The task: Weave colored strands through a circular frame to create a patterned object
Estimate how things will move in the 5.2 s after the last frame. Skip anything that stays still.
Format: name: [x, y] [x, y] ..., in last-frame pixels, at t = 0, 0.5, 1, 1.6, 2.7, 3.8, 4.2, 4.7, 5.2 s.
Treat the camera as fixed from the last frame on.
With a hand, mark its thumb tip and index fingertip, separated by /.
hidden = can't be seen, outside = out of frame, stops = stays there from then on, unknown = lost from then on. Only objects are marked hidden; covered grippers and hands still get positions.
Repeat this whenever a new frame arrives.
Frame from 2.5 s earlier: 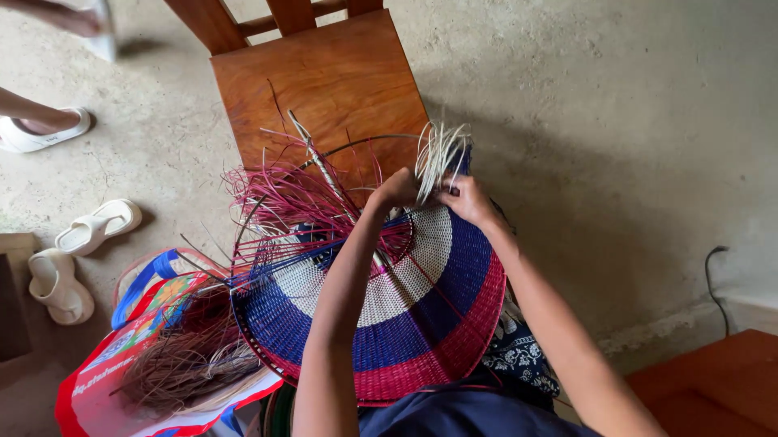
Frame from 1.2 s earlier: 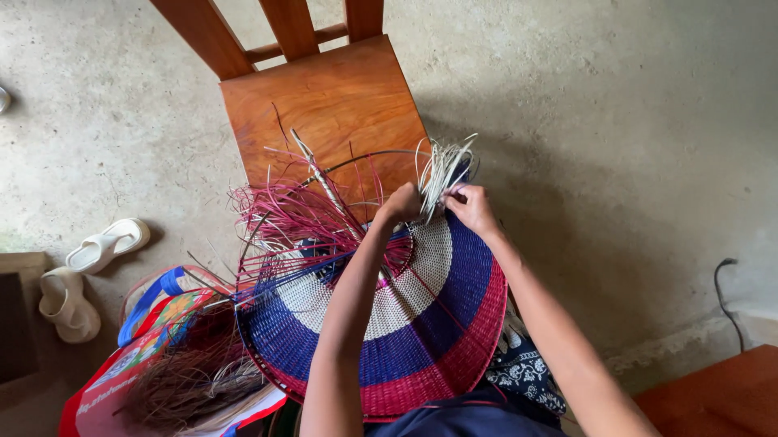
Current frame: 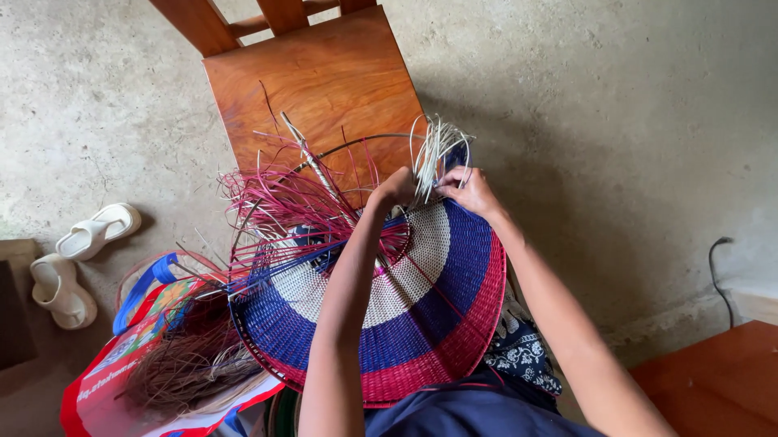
bunch of white strands: [432, 155] [435, 156] [432, 156] [436, 160] [437, 161] [434, 158] [439, 160] [450, 126] [452, 137]
left hand: [429, 192]/[422, 196] [434, 198]/[424, 202] [427, 193]/[422, 200] [435, 194]/[433, 195] [437, 193]/[431, 195] [447, 190]/[436, 193] [434, 193]/[427, 193] [450, 187]/[440, 183] [471, 119]/[463, 123]
right hand: [437, 190]/[437, 184] [435, 179]/[435, 176] [435, 187]/[435, 183] [435, 207]/[438, 201] [444, 177]/[441, 176] [446, 184]/[449, 183] [437, 192]/[447, 189] [453, 143]/[453, 146] [458, 164]/[465, 198]

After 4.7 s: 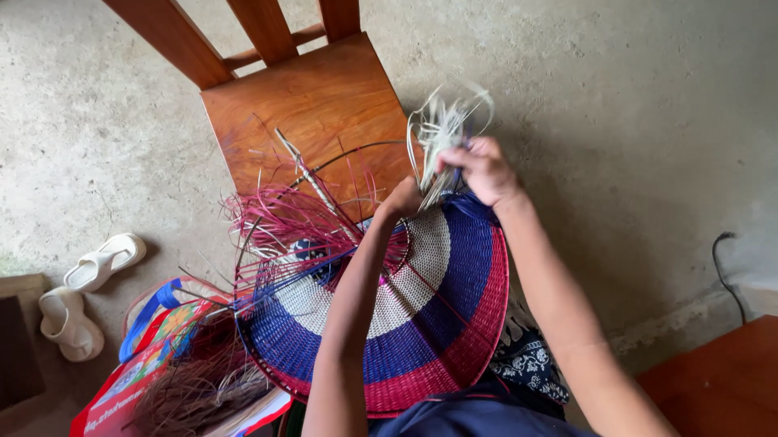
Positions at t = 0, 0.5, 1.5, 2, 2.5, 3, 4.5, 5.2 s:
bunch of white strands: [440, 137] [441, 147] [496, 105] [507, 181] [536, 232] [588, 191] [536, 265] [438, 327]
left hand: [445, 196]/[435, 193] [459, 129]/[452, 134] [430, 71]/[420, 68] [388, 97]/[392, 99] [421, 90]/[427, 96] [427, 79]/[432, 89] [421, 72]/[347, 52] unknown
right hand: [442, 152]/[443, 155] [447, 171]/[456, 204] [511, 240]/[515, 255] [612, 312]/[585, 324] [641, 356]/[635, 391] [648, 291]/[633, 288] [699, 273]/[694, 258] [429, 323]/[400, 264]

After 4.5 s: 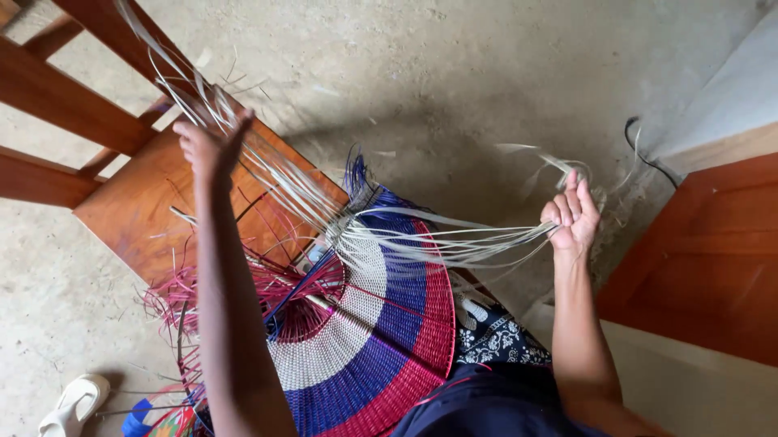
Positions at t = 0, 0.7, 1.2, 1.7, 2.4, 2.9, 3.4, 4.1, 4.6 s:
bunch of white strands: [444, 240] [369, 345] [351, 321] [357, 330] [348, 326] stops
bunch of blue strands: [359, 182] [359, 182] [359, 182] [359, 182] [359, 182] [384, 216] [400, 215] [413, 211] [423, 216]
right hand: [584, 183]/[572, 172] [351, 349]/[311, 303] [351, 346]/[339, 327] [351, 352]/[343, 344] [431, 255]/[433, 234] [444, 282]/[451, 261] [397, 234]/[424, 160] [360, 219]/[366, 219] [364, 222]/[372, 216]

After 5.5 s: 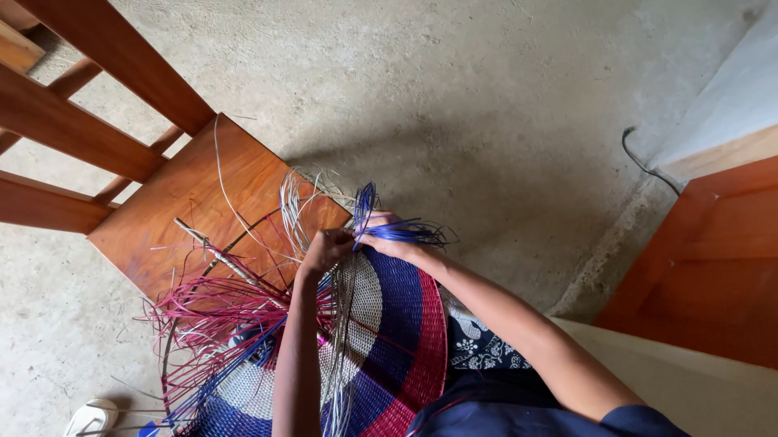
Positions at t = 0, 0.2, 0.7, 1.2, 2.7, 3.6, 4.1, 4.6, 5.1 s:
bunch of blue strands: [395, 231] [396, 241] [377, 234] [359, 245] [363, 231] [356, 225] [338, 216] [338, 207] [335, 210]
left hand: [359, 246]/[361, 239] [361, 242]/[360, 246] [361, 246]/[358, 241] [350, 249]/[348, 250] [352, 245]/[351, 239] [348, 242]/[349, 239] [356, 242]/[352, 247] [355, 242]/[351, 246] [348, 239]/[345, 250]
right hand: [353, 239]/[357, 237] [362, 250]/[366, 247] [348, 235]/[352, 238] [345, 253]/[350, 250] [338, 237]/[344, 236] [340, 236]/[343, 233] [332, 237]/[331, 230] [349, 236]/[352, 230] [353, 248]/[359, 240]

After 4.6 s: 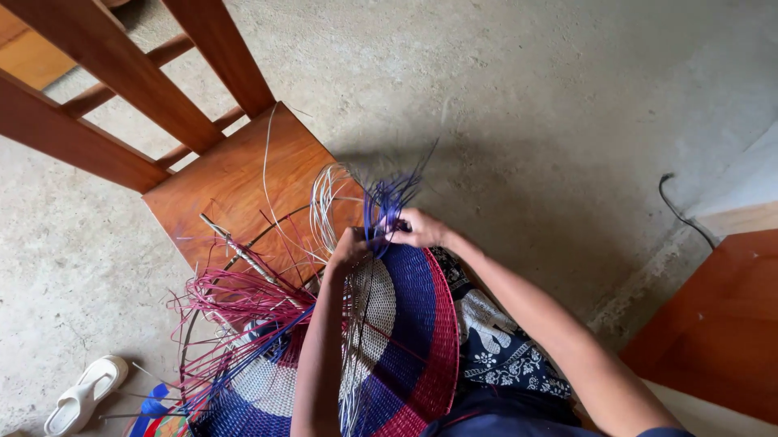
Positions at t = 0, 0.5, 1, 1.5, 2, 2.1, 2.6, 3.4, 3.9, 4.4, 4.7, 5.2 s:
left hand: [389, 241]/[383, 245] [381, 238]/[377, 248] [390, 239]/[380, 242] [388, 239]/[384, 240] [390, 241]/[384, 246] [390, 240]/[384, 243] [384, 237]/[383, 241] [387, 232]/[386, 237] [391, 236]/[388, 238] [390, 233]/[390, 237] [401, 236]/[399, 238] [393, 235]/[391, 238]
right hand: [386, 234]/[389, 229] [386, 246]/[393, 240] [388, 231]/[393, 230] [392, 232]/[398, 230] [391, 228]/[401, 231] [381, 223]/[392, 226] [390, 236]/[393, 230] [395, 233]/[394, 229] [384, 218]/[388, 217] [401, 239]/[401, 233] [396, 221]/[400, 220] [402, 237]/[404, 230]

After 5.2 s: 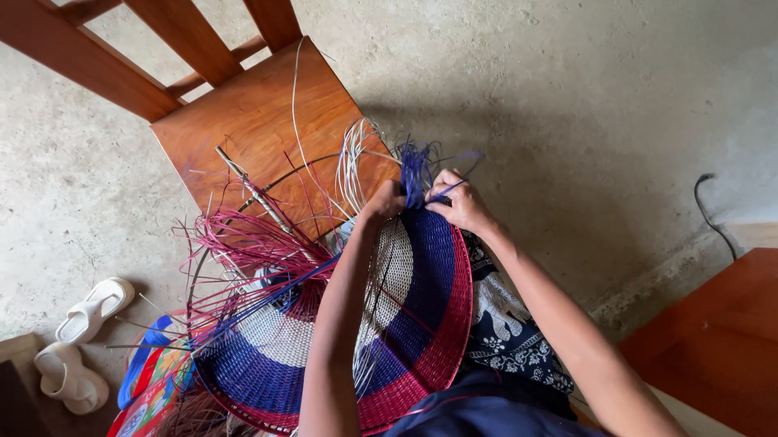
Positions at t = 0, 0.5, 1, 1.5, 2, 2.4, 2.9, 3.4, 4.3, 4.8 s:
circular frame with red, blue and white weaving: [360, 305] [359, 306] [361, 306] [359, 304] [359, 305] [357, 306] [349, 312] [349, 312] [349, 312] [334, 322]
bunch of blue strands: [415, 172] [410, 172] [421, 174] [421, 168] [419, 171] [431, 132] [458, 122] [432, 179] [558, 216] [576, 269]
left hand: [414, 202]/[412, 204] [427, 199]/[423, 198] [423, 200]/[419, 198] [418, 190]/[414, 189] [419, 195]/[410, 192] [418, 193]/[404, 193] [420, 173]/[396, 167] [461, 88]/[451, 106] [369, 126]/[389, 114] [460, 267]/[449, 248]
right hand: [425, 205]/[429, 198] [426, 186]/[427, 181] [433, 197]/[432, 191] [426, 177]/[429, 174] [415, 202]/[430, 160] [431, 143]/[451, 90] [473, 132]/[477, 104] [423, 265]/[421, 227] [580, 327]/[575, 325] unknown

